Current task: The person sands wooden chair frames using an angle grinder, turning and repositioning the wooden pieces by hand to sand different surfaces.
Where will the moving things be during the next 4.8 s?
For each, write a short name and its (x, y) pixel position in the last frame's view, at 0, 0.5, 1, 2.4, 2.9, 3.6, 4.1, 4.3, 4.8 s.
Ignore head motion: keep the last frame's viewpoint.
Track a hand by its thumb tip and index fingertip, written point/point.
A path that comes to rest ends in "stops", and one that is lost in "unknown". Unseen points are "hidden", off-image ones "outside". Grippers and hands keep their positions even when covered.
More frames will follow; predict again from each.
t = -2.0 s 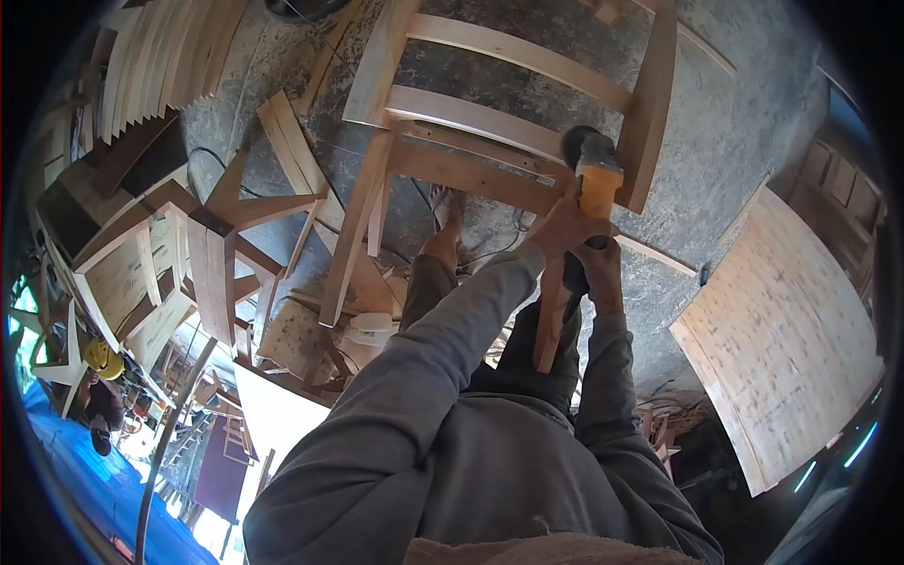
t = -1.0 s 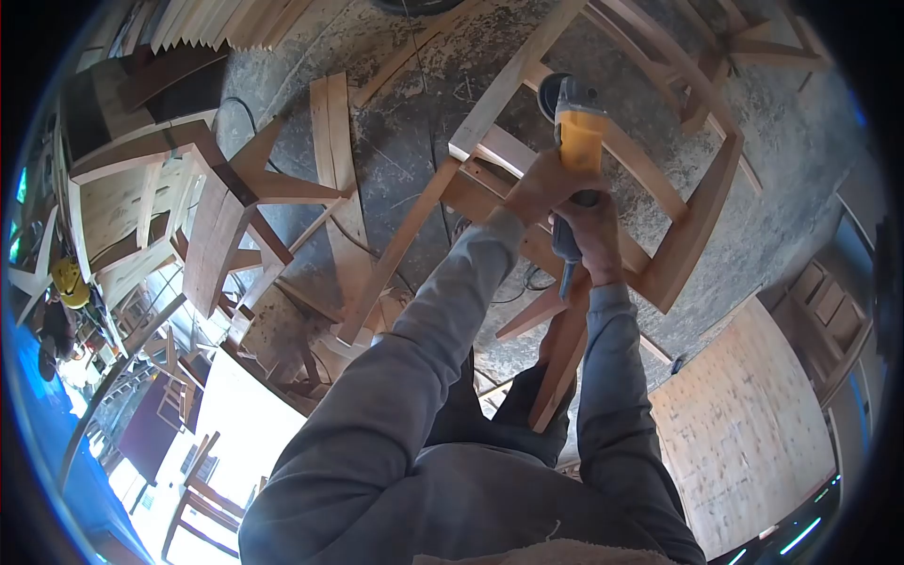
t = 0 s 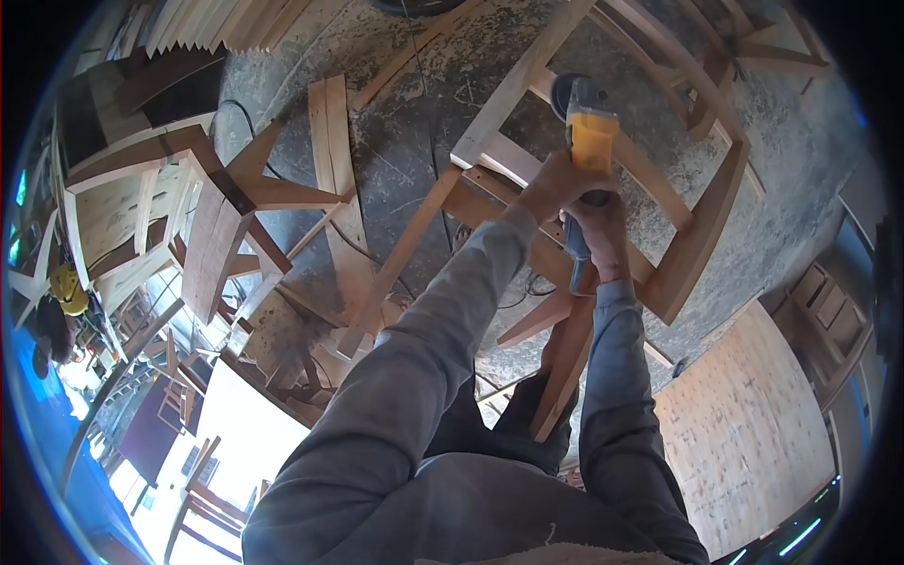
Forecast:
yellow angle grinder: (592, 141) (573, 147) (575, 135) (660, 243) (581, 146) (657, 230) (681, 246) (673, 254) (623, 211)
left hand: (613, 185)/(598, 169) (600, 187)/(588, 175) (606, 173)/(594, 160) (656, 280)/(648, 264) (603, 190)/(592, 174) (660, 270)/(652, 255) (679, 287)/(665, 268) (666, 293)/(654, 273) (626, 257)/(617, 242)
right hand: (562, 194)/(565, 197) (549, 203)/(556, 198) (552, 197)/(561, 184) (622, 272)/(626, 269) (553, 201)/(561, 192) (616, 261)/(620, 257) (641, 267)/(642, 265) (630, 275)/(632, 272) (580, 247)/(588, 240)

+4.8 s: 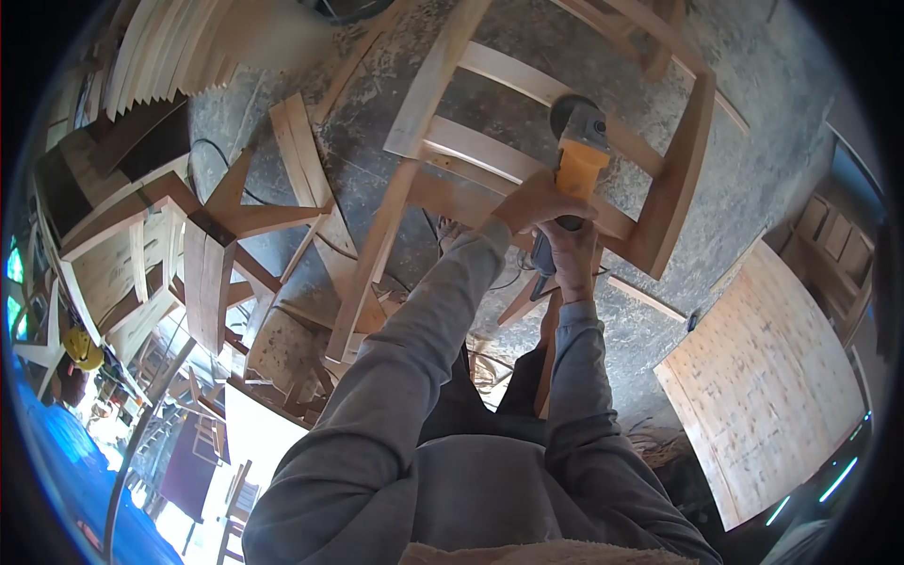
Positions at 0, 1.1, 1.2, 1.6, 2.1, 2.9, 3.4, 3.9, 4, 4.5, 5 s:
yellow angle grinder: (579, 168) (568, 168) (585, 182) (638, 213) (653, 198) (615, 227) (550, 135) (503, 106) (503, 119) (592, 183) (532, 122)
left hand: (590, 215)/(581, 201) (586, 211)/(579, 195) (600, 223)/(592, 206) (638, 256)/(624, 237) (654, 242)/(638, 225) (623, 267)/(613, 243) (575, 175)/(554, 156) (535, 138)/(525, 126) (536, 150)/(524, 136) (612, 225)/(601, 204) (564, 158)/(551, 149)
right hand: (539, 213)/(548, 205) (538, 218)/(552, 206) (552, 228)/(567, 214) (598, 245)/(605, 239) (613, 228)/(614, 226) (575, 271)/(587, 258) (525, 195)/(535, 182) (481, 167)/(500, 148) (485, 179)/(507, 157) (562, 236)/(572, 229) (512, 183)/(527, 167)

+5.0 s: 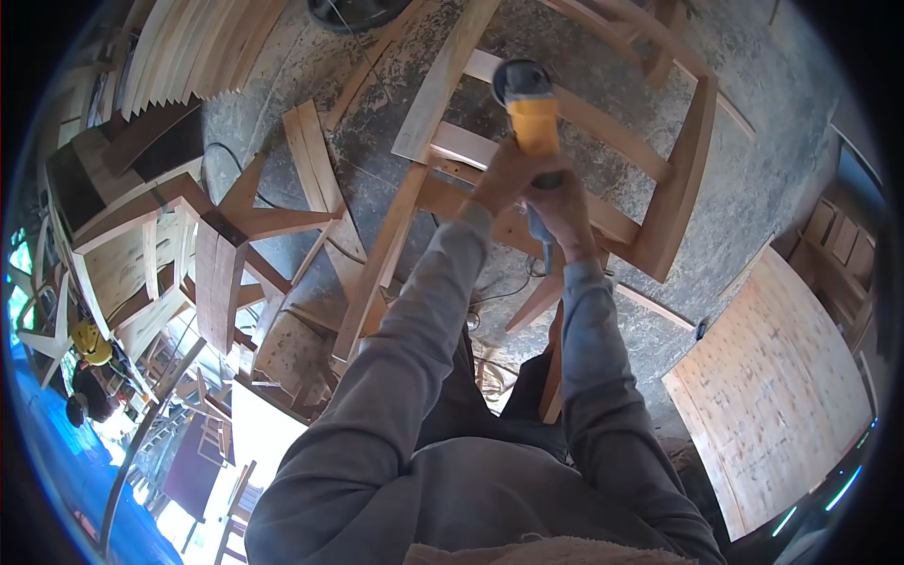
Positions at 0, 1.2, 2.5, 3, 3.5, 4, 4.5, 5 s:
yellow angle grinder: (535, 127) (520, 115) (632, 226) (629, 202) (529, 124) (512, 144) (617, 284) (714, 353)
left hand: (567, 162)/(555, 153) (552, 149)/(538, 142) (635, 269)/(619, 237) (631, 245)/(616, 219) (552, 162)/(540, 149) (542, 177)/(534, 165) (627, 336)/(622, 301) (720, 391)/(715, 362)
right hand: (517, 186)/(531, 172) (502, 176)/(523, 161) (592, 256)/(597, 250) (587, 234)/(597, 228) (502, 179)/(517, 167) (497, 205)/(514, 186) (577, 339)/(601, 306) (681, 390)/(701, 357)

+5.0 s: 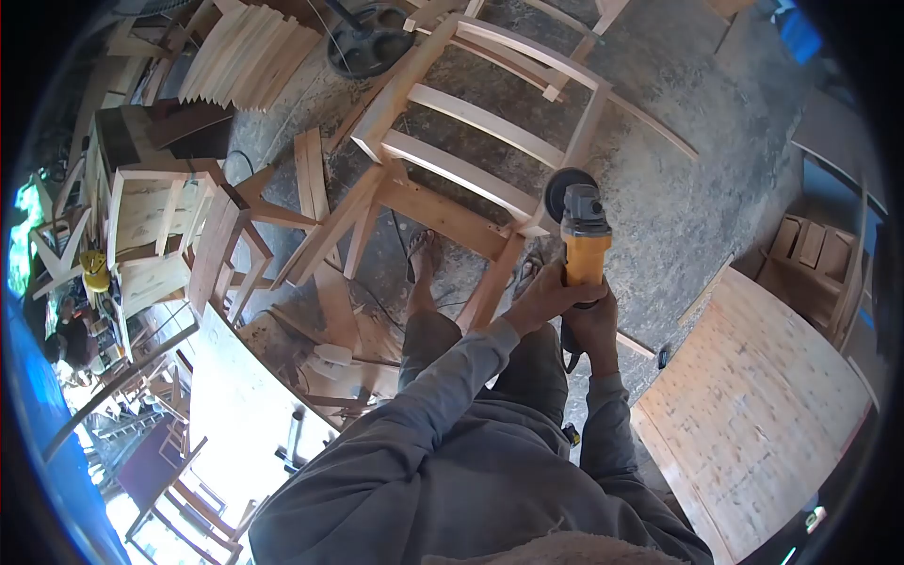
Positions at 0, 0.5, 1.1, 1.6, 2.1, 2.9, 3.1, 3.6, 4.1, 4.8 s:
yellow angle grinder: (585, 257) (613, 299) (585, 327) (536, 411) (550, 389) (429, 273) (413, 245) (397, 218) (403, 224) (437, 229)
left hand: (599, 289)/(595, 272) (506, 325)/(487, 303) (528, 526)/(550, 514) outside outside (428, 298)/(430, 289) (422, 265)/(421, 260) (407, 229)/(408, 225) (417, 237)/(418, 232) (439, 245)/(439, 238)
right hand: (558, 295)/(578, 269) (600, 338)/(605, 315) (585, 370)/(590, 349) (499, 402)/(499, 380) (543, 407)/(545, 388) (433, 307)/(438, 293) (409, 287)/(415, 275) (401, 250)/(402, 238) (401, 250)/(407, 241) (431, 263)/(437, 258)

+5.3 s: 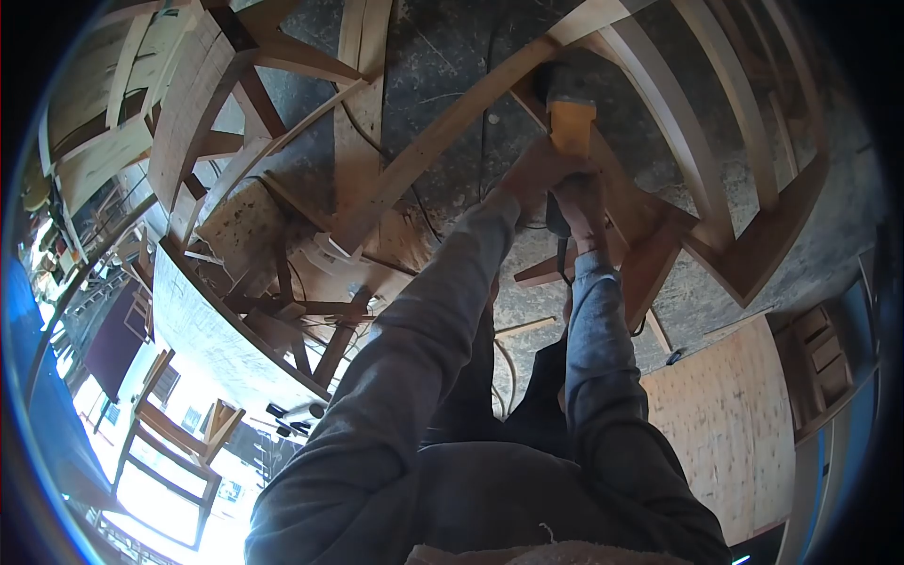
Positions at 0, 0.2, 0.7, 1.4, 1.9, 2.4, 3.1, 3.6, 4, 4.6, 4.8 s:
yellow angle grinder: (571, 127) (553, 143) (560, 192) (611, 242) (623, 247) (544, 140) (621, 247) (616, 243) (569, 158) (559, 179) (583, 208)
left hand: (594, 163)/(590, 154) (578, 179)/(573, 168) (574, 232)/(564, 214) (602, 277)/(596, 239) (612, 281)/(606, 245) (568, 180)/(556, 171) (614, 284)/(608, 248) (603, 276)/(601, 238) (576, 204)/(566, 186) (573, 222)/(561, 202) (584, 244)/(573, 221)
right hand: (545, 177)/(549, 174) (536, 191)/(543, 177) (537, 236)/(548, 221) (570, 261)/(571, 262) (581, 260)/(582, 262) (514, 191)/(529, 173) (584, 260)/(591, 255) (579, 253)/(584, 252) (534, 195)/(546, 184) (529, 220)/(541, 205) (541, 242)/(555, 228)

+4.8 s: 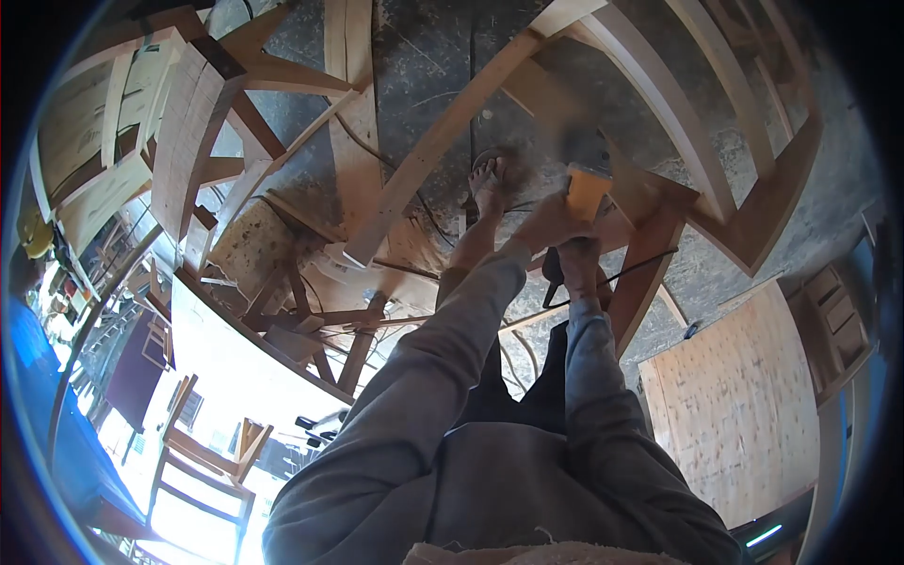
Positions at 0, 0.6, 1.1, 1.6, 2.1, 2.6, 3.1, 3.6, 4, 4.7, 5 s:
yellow angle grinder: (585, 194) (552, 126) (558, 181) (614, 241) (620, 247) (635, 234) (583, 160) (539, 142) (603, 227) (564, 141) (554, 120)
left hand: (589, 229)/(576, 207) (572, 160)/(564, 148) (578, 219)/(566, 199) (607, 279)/(601, 234) (614, 282)/(611, 230) (626, 270)/(625, 216) (593, 199)/(578, 179) (561, 179)/(547, 166) (599, 263)/(590, 217) (582, 190)/(562, 169) (577, 157)/(562, 146)
right hand: (547, 231)/(559, 216) (530, 174)/(536, 157) (534, 220)/(547, 202) (576, 261)/(585, 257) (582, 263)/(590, 257) (595, 250)/(600, 245) (546, 196)/(554, 186) (519, 189)/(528, 172) (561, 253)/(570, 244) (538, 185)/(543, 175) (531, 167)/(537, 155)

